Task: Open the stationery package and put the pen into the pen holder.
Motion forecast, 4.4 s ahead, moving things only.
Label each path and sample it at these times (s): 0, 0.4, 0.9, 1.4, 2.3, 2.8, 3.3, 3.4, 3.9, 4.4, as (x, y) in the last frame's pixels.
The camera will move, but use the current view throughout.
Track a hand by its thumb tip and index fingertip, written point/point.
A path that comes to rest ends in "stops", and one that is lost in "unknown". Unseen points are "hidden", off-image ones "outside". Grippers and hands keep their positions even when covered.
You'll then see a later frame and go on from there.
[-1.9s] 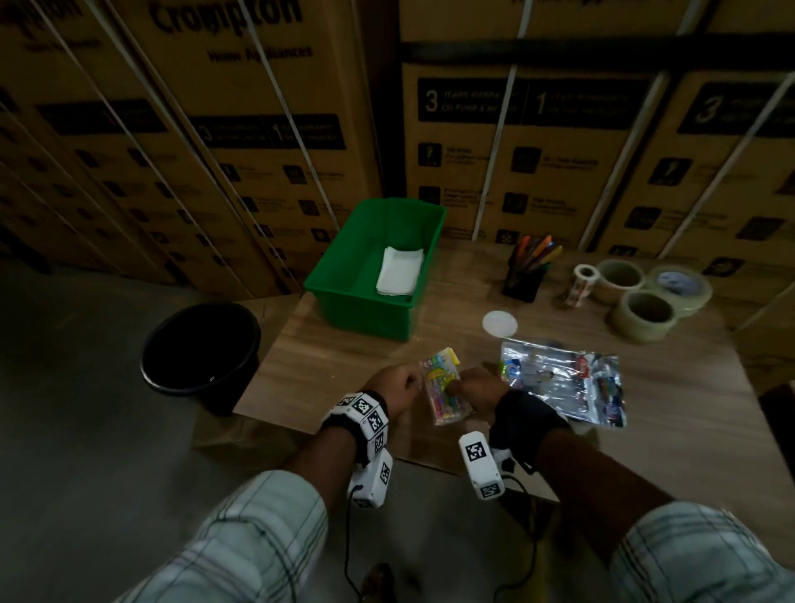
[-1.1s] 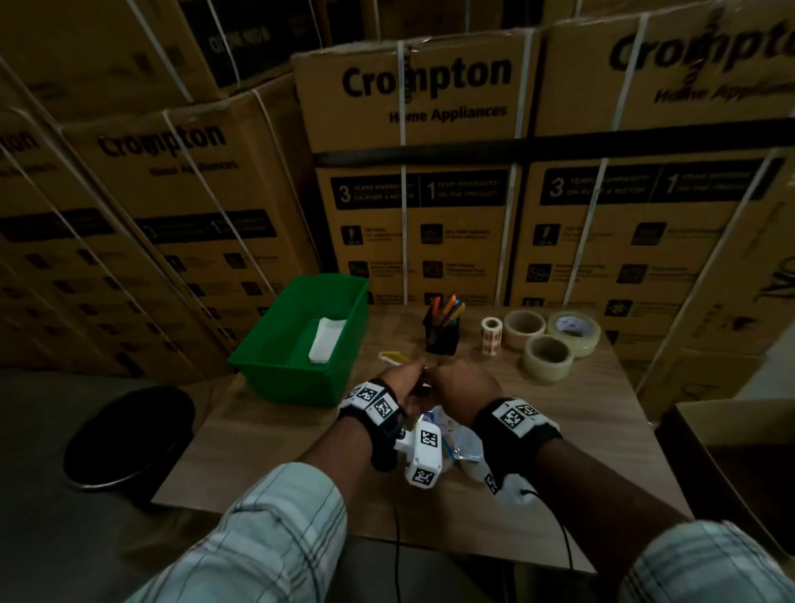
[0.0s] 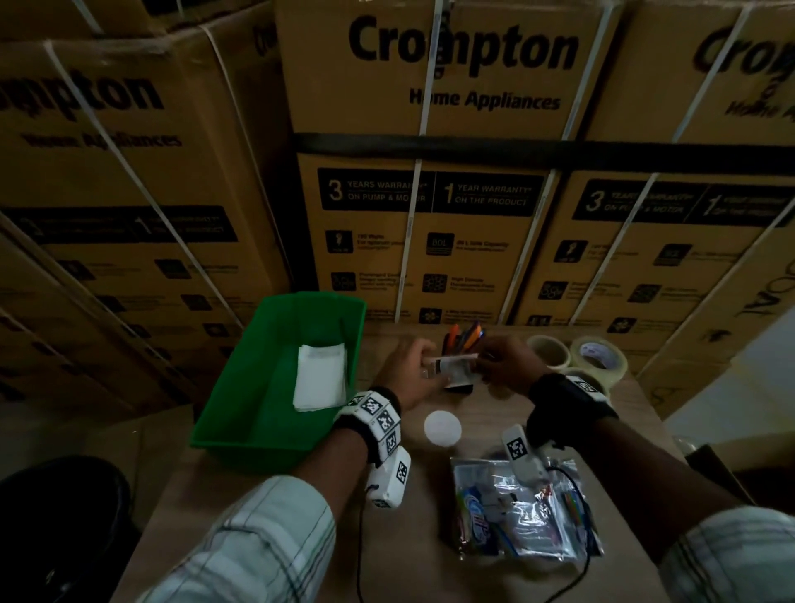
clear pen packet with yellow header: (442, 367) (462, 371) (426, 383) (417, 380) (445, 362) (433, 359) (431, 365) (431, 364) (428, 372) (419, 374)
bunch of pink pens: hidden hidden hidden hidden (486, 324) (487, 293) (482, 290) (483, 287) (477, 291) (478, 326)
green pen: hidden hidden hidden hidden (498, 337) (496, 315) (491, 317) (491, 314) (484, 352) (518, 410)
left hand: (449, 378)/(437, 355) (469, 390)/(463, 351) (447, 391)/(448, 359) (442, 384)/(437, 371) (453, 379)/(440, 357) (443, 377)/(425, 354) (440, 382)/(422, 357) (439, 381)/(423, 357) (430, 385)/(415, 366) (424, 392)/(408, 369)
right hand: (472, 367)/(470, 365) (487, 367)/(476, 359) (481, 383)/(473, 386) (467, 394)/(469, 386) (506, 308)/(496, 312) (521, 272)/(518, 281) (514, 277)/(515, 284) (516, 274)/(516, 282) (505, 280)/(500, 286) (494, 308)/(496, 310)

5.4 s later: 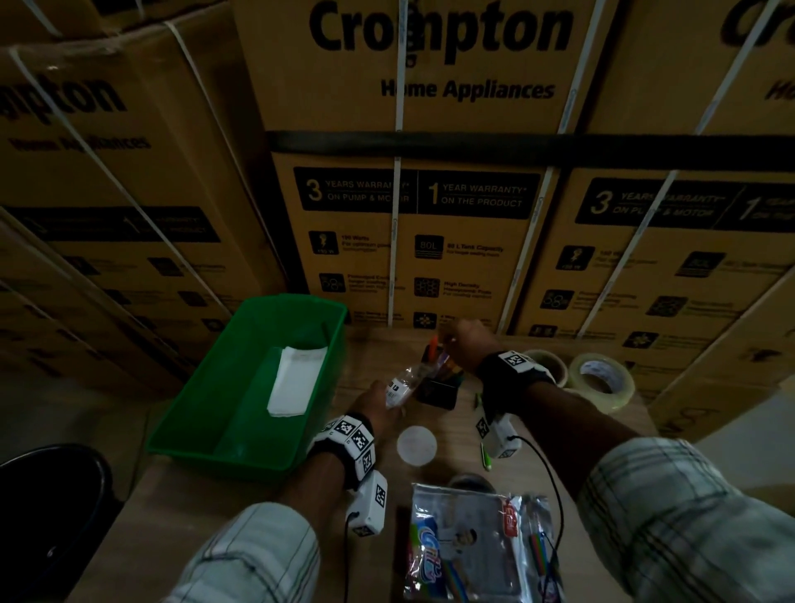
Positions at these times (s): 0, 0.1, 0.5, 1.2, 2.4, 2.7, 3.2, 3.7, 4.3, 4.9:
clear pen packet with yellow header: (397, 392) (395, 393) (397, 391) (393, 383) (412, 411) (412, 401) (388, 404) (364, 387) (385, 367) (405, 383)
green pen: (483, 441) (483, 441) (483, 441) (483, 441) (486, 440) (477, 414) (445, 345) stops
left hand: (400, 413)/(390, 393) (400, 414)/(390, 394) (401, 414)/(390, 389) (405, 397)/(387, 384) (420, 431)/(402, 417) (419, 424)/(403, 414) (398, 423)/(389, 412) (390, 381)/(387, 362) (411, 370)/(411, 350) (408, 399)/(394, 379)
right hand: (451, 342)/(443, 346) (449, 341)/(442, 348) (449, 350)/(441, 357) (433, 346)/(422, 335) (502, 432)/(485, 432) (482, 411)/(477, 408) (448, 328)/(453, 328) (425, 367)/(419, 375) (436, 382)/(442, 380) (480, 297)/(475, 297)

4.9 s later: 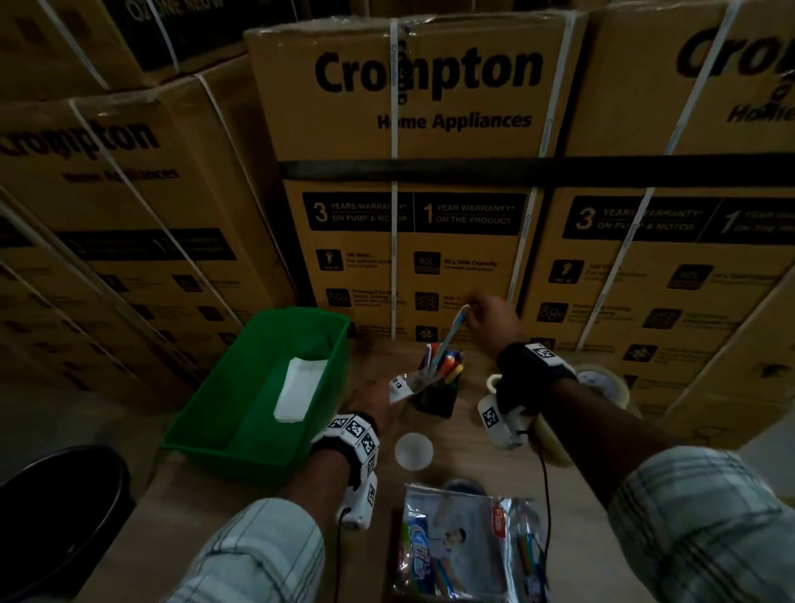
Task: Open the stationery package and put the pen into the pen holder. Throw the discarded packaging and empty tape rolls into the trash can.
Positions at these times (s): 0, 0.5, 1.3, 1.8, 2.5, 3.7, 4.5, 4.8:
clear pen packet with yellow header: (400, 388) (394, 400) (420, 458) (397, 500) (410, 583) (42, 545) (65, 546) (65, 546)
shiny printed plastic pouch: (471, 545) (471, 545) (471, 545) (471, 545) (470, 528) (84, 468) (76, 531) (76, 531)
light blue pen: (448, 338) (437, 360) (443, 355) stops
left hand: (402, 402)/(390, 384) (392, 419)/(387, 396) (426, 457)/(423, 441) (376, 497)/(379, 491) (392, 597)/(395, 581) outside (31, 529)/(51, 526) (173, 529)/(180, 534)
right hand: (467, 305)/(464, 306) (448, 368)/(441, 341) (461, 412)/(454, 411) (411, 493)/(401, 481) (524, 586)/(530, 575) (65, 492)/(77, 469) (71, 517)/(74, 511) (204, 531)/(213, 514)

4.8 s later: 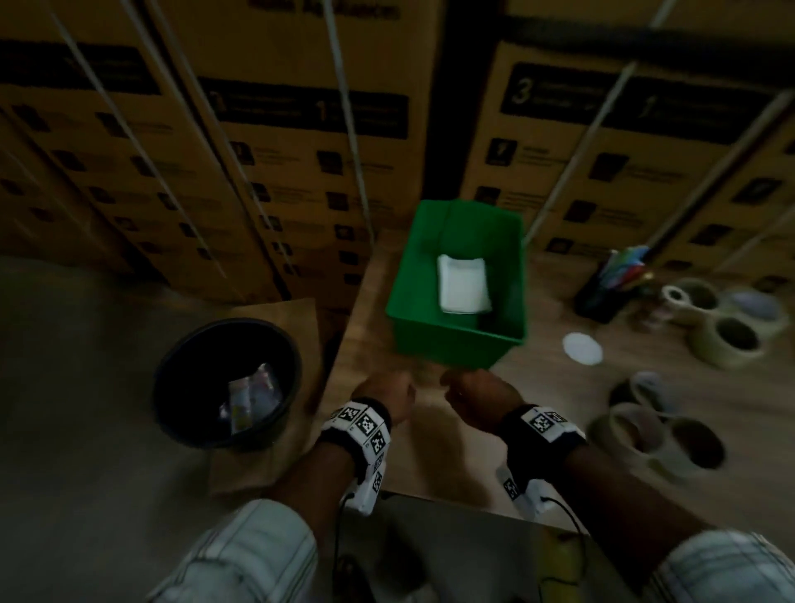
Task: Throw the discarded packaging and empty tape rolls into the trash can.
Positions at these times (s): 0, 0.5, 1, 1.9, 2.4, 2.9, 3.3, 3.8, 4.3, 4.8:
empty tape roll, pinkish inside: (629, 431) (635, 428) (619, 426) (255, 404) (190, 395) (252, 386) hidden hidden hidden hidden
empty cardboard tape roll: (691, 448) (692, 445) (690, 445) (333, 402) (233, 383) (218, 410) hidden hidden hidden hidden
empty tape roll, printed white inside: (646, 395) (646, 395) (646, 395) (646, 395) (646, 395) (646, 395) (646, 395) (641, 386) (580, 397) (394, 389)
left hand: (412, 389)/(410, 395) (676, 436)/(666, 440) (664, 451)/(650, 431) (266, 426)/(257, 396) (200, 400)/(205, 383) (314, 368)/(316, 373) (519, 392)/(515, 400) (631, 389)/(627, 387) (558, 396)/(554, 399) (356, 391)/(356, 394)
right hand: (447, 392)/(440, 380) (718, 465)/(699, 449) (707, 479)/(686, 449) (348, 421)/(333, 401) (247, 375)/(242, 366) (358, 372)/(360, 380) (573, 407)/(566, 415) (661, 424)/(653, 405) (604, 430)/(590, 415) (399, 419)/(392, 410)

